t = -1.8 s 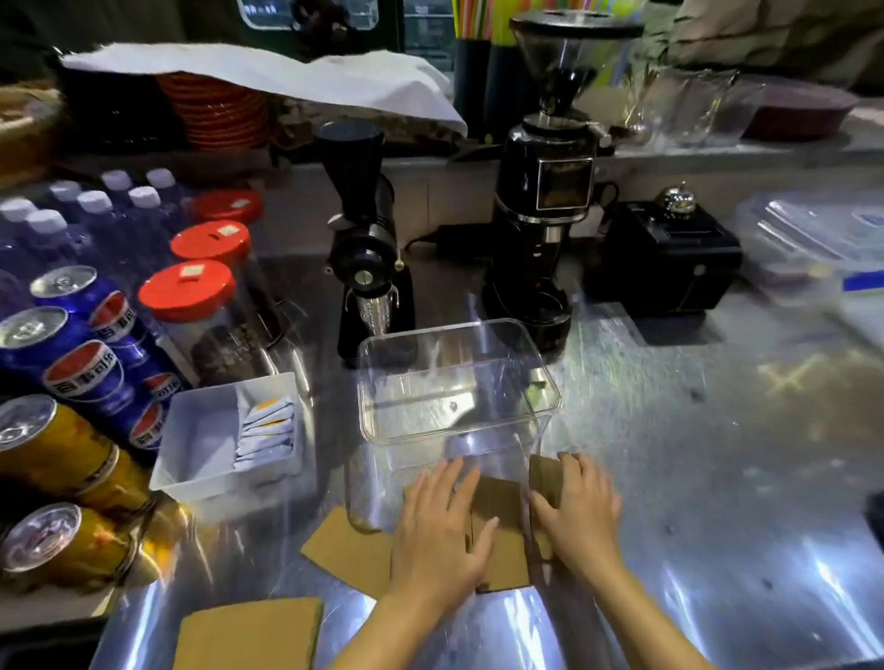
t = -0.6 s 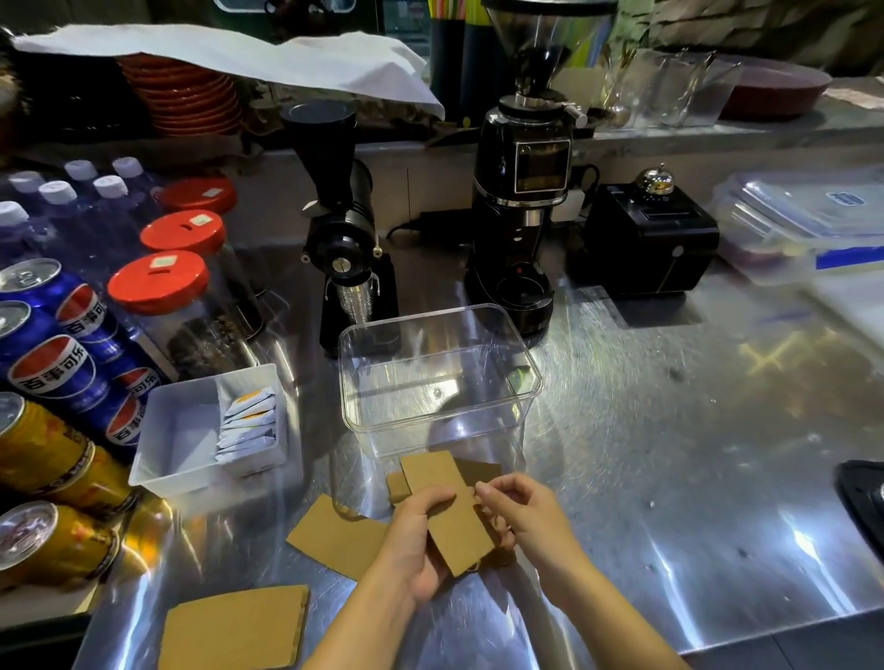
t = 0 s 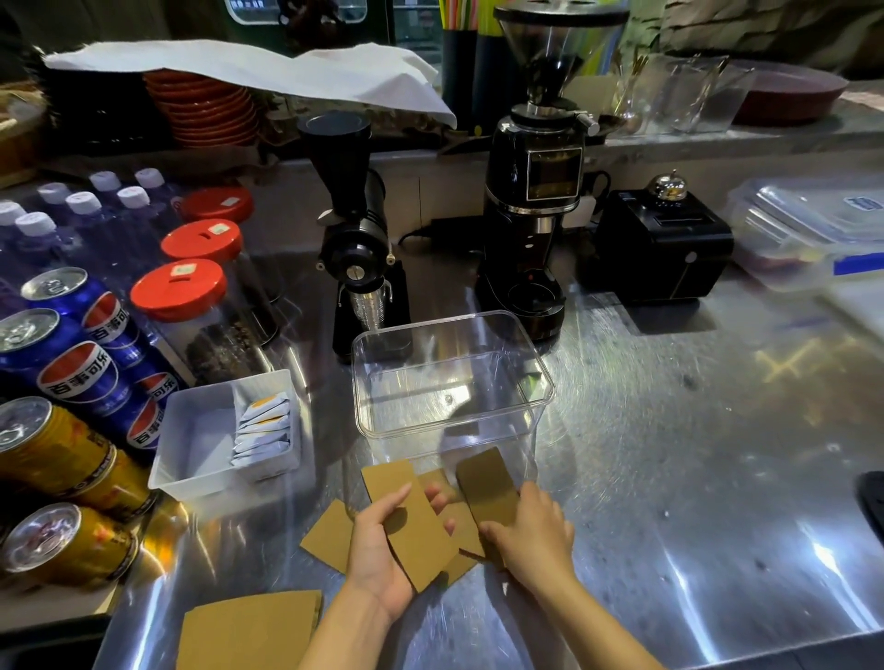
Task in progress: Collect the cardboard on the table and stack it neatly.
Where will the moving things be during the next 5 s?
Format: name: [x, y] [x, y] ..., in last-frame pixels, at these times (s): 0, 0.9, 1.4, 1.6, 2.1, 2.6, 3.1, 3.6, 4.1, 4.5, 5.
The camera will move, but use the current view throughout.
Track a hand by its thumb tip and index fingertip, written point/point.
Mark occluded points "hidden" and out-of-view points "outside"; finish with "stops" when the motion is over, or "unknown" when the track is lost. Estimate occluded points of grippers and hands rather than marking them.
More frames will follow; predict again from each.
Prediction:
brown cardboard sleeve stack: [410, 524] [388, 534] [379, 530] [382, 530] [407, 554] [388, 541] [391, 551] [389, 544] [384, 550] [379, 558] [360, 562]
brown cardboard sleeve: [460, 528] [449, 525] [447, 518] [451, 515] [416, 528] hidden hidden hidden hidden hidden hidden
brown cardboard sleeve: [439, 495] [439, 495] [439, 495] [439, 495] [439, 495] [425, 510] [450, 530] [436, 521] [442, 519] [445, 509] hidden
brown cardboard sleeve: [333, 539] [333, 539] [333, 539] [333, 539] [333, 539] [333, 539] [333, 539] [333, 539] [333, 539] [333, 539] [351, 547]
left hand: [420, 491]/[438, 487] [401, 504]/[420, 504] [386, 485]/[378, 468] [386, 475]/[381, 470] [409, 514]/[425, 483] [373, 496]/[379, 483] [385, 489]/[386, 502] [382, 489]/[374, 499] [369, 493]/[375, 508] [373, 495]/[380, 505] [347, 502]/[341, 464]
right hand: [484, 517]/[511, 499] [448, 516]/[459, 485] [451, 521]/[456, 501] [463, 494]/[465, 486] [432, 494]/[434, 505] [417, 544]/[459, 506] [482, 524]/[486, 505] [421, 557]/[469, 484] [412, 553]/[471, 501] [475, 513]/[474, 501] [392, 529]/[390, 532]

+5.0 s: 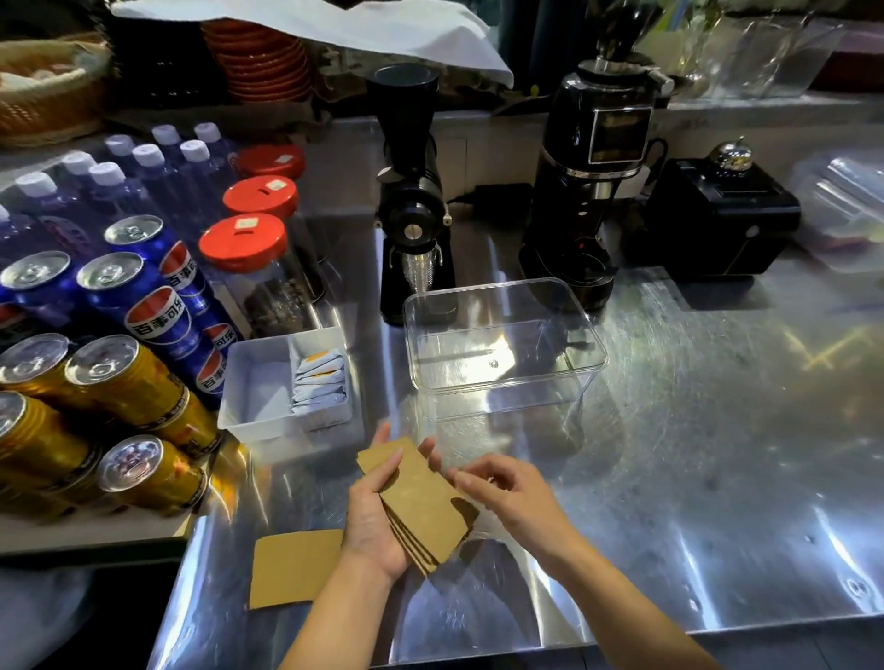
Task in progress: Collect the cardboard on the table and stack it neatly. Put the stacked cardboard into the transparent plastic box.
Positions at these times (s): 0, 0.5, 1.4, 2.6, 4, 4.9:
brown cardboard sleeve stack: [420, 506] [366, 510] [429, 495] [498, 486] [500, 483] [317, 552]
brown cardboard sleeve: [401, 491] [424, 499] hidden hidden hidden hidden
left hand: [409, 450]/[400, 416] [362, 465]/[363, 442] [445, 476]/[459, 448] [473, 468]/[476, 473] [456, 485]/[458, 464] [264, 549]/[259, 527]
right hand: [453, 476]/[451, 479] [419, 533]/[439, 480] [459, 490]/[466, 486] [531, 453]/[519, 471] [545, 490]/[543, 468] [364, 535]/[372, 512]

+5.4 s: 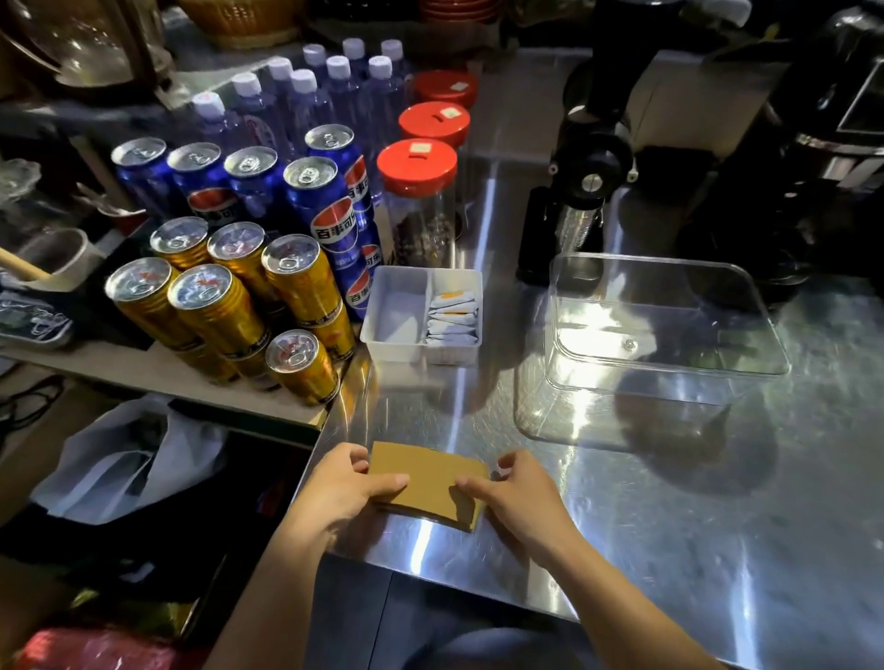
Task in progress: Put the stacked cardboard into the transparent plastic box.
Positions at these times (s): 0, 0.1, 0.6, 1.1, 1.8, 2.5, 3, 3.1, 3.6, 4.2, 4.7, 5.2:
brown cardboard sleeve stack: [427, 482] [427, 483] [518, 445] [579, 452] [577, 460] [567, 460] [580, 460] [580, 462] [617, 424] [654, 279] [632, 307] [627, 311]
left hand: [408, 480]/[377, 454] [412, 485]/[390, 462] [500, 460]/[495, 419] [563, 466]/[552, 424] [544, 417]/[562, 426] [543, 479]/[550, 434] [541, 479]/[549, 439] [540, 479]/[549, 438] [578, 434]/[581, 386] [621, 274]/[611, 260] [607, 304]/[595, 307] [598, 304]/[585, 306]
right hand: [454, 474]/[489, 465] [449, 479]/[488, 473] [549, 460]/[556, 444] [601, 477]/[623, 437] [618, 430]/[608, 447] [618, 427]/[607, 451] [602, 504]/[624, 434] [611, 501]/[622, 445] [661, 454]/[685, 416] [700, 286]/[697, 276] [668, 312]/[674, 313] [662, 311]/[664, 326]

